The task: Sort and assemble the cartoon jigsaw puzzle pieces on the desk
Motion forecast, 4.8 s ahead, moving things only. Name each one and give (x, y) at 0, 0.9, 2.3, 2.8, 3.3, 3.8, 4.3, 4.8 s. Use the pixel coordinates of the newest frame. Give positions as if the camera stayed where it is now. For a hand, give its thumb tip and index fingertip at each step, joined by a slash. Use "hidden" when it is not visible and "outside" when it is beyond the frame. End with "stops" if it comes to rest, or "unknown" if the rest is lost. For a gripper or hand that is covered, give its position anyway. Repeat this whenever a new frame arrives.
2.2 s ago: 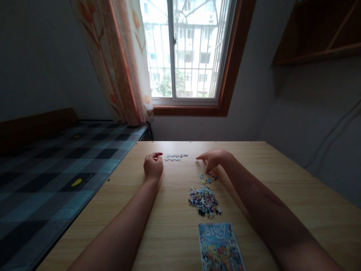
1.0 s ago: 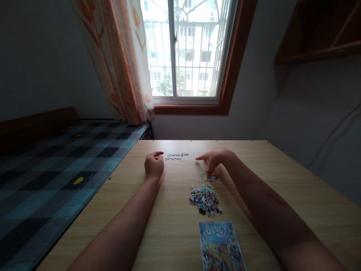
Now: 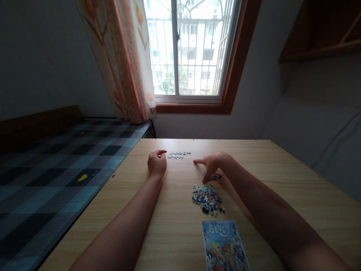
small jigsaw piece: (195, 162) (192, 163) (192, 159) (189, 158) stops
left hand: (162, 155)/(166, 152) (162, 155)/(166, 152) (167, 156)/(171, 154) (181, 163)/(181, 157) (182, 163)/(181, 158) (178, 162)/(174, 153) (175, 162)/(171, 152) (163, 155)/(160, 148)
right hand: (208, 186)/(194, 160) (204, 187)/(192, 161) (193, 160)/(192, 160) (192, 158)/(190, 159) (189, 158)/(188, 158) (189, 158)/(187, 157) (194, 152)/(192, 152) (192, 158)/(189, 157)

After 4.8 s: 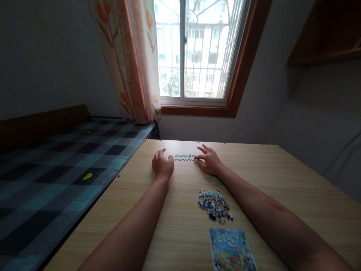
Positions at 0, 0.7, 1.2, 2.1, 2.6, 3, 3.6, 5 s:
left hand: (168, 156)/(165, 150) (172, 162)/(173, 158) (174, 161)/(175, 157) (186, 164)/(187, 160) (180, 162)/(182, 156) (171, 161)/(173, 158) (171, 161)/(173, 156) (188, 166)/(186, 160)
right hand: (197, 161)/(194, 160) (196, 161)/(193, 160) (196, 161)/(193, 160) (197, 160)/(194, 160) (196, 160)/(194, 160) (196, 161)/(192, 159) (201, 152)/(198, 152) (195, 161)/(191, 162)

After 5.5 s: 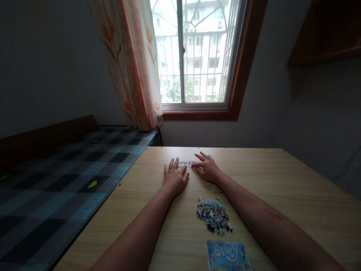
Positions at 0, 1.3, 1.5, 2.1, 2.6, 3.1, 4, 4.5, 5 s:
left hand: (188, 173)/(187, 165) (201, 207)/(192, 198) (204, 200)/(191, 196) (201, 212)/(193, 205) (208, 222)/(213, 226) (206, 217)/(211, 222) (203, 212)/(206, 212) (202, 212)/(206, 212) (204, 216)/(208, 217)
right hand: (196, 168)/(191, 167) (221, 181)/(214, 174) (223, 194)/(216, 184) (231, 214)/(224, 215) (245, 215)/(232, 220) (244, 227)/(235, 229) (224, 232)/(224, 230) (227, 231)/(227, 228) (227, 229)/(225, 224)

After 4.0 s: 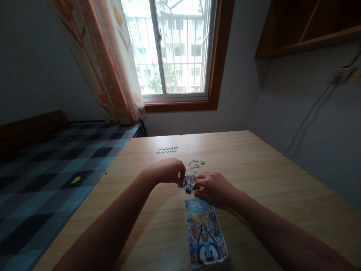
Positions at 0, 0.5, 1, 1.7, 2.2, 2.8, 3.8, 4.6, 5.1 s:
small jigsaw piece: hidden hidden hidden hidden hidden hidden hidden (176, 175) (179, 165)
left hand: (180, 183)/(182, 183) (179, 182)/(182, 183) (181, 186)/(184, 186) (185, 182)/(190, 184) (188, 184)/(195, 184) (189, 186)/(193, 188) (165, 177)/(167, 178) (172, 185)/(175, 180) (172, 175)/(173, 175)
right hand: (196, 194)/(196, 193) (199, 193)/(199, 192) (199, 192)/(198, 189) (201, 187)/(202, 188) (203, 176)/(202, 178) (202, 177)/(202, 180) (205, 171)/(204, 173) (208, 166)/(207, 168) (208, 165)/(207, 167)

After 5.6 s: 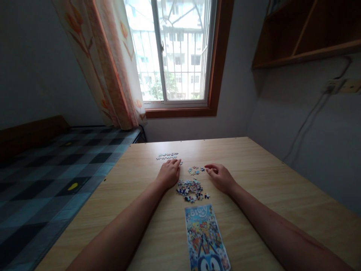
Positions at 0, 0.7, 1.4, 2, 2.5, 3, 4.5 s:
left hand: (179, 168)/(182, 162) (173, 168)/(173, 167) stops
right hand: (207, 169)/(205, 169) (184, 158)/(183, 160) (181, 162)/(181, 160) (181, 160)/(180, 158) (180, 158)/(178, 157) (179, 158)/(179, 156) (210, 174)/(207, 170)

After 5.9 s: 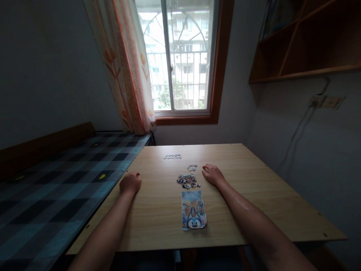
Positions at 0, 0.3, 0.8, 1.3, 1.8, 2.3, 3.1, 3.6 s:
dark jigsaw piece: (199, 186) (199, 186) (199, 186) (199, 186) (199, 185) (200, 183) (194, 176) (178, 164)
left hand: (138, 176)/(139, 176) (138, 176)/(139, 176) (138, 176)/(139, 176) (138, 176)/(140, 176) (138, 176)/(139, 176) (137, 176)/(139, 176) (189, 176)/(192, 173) (177, 166)/(179, 164)
right hand: (204, 171)/(203, 169) (204, 171)/(203, 169) (204, 171)/(203, 169) (203, 173)/(201, 170) (202, 186)/(198, 185) (203, 187)/(201, 187) (196, 177)/(196, 177) (203, 172)/(203, 175)

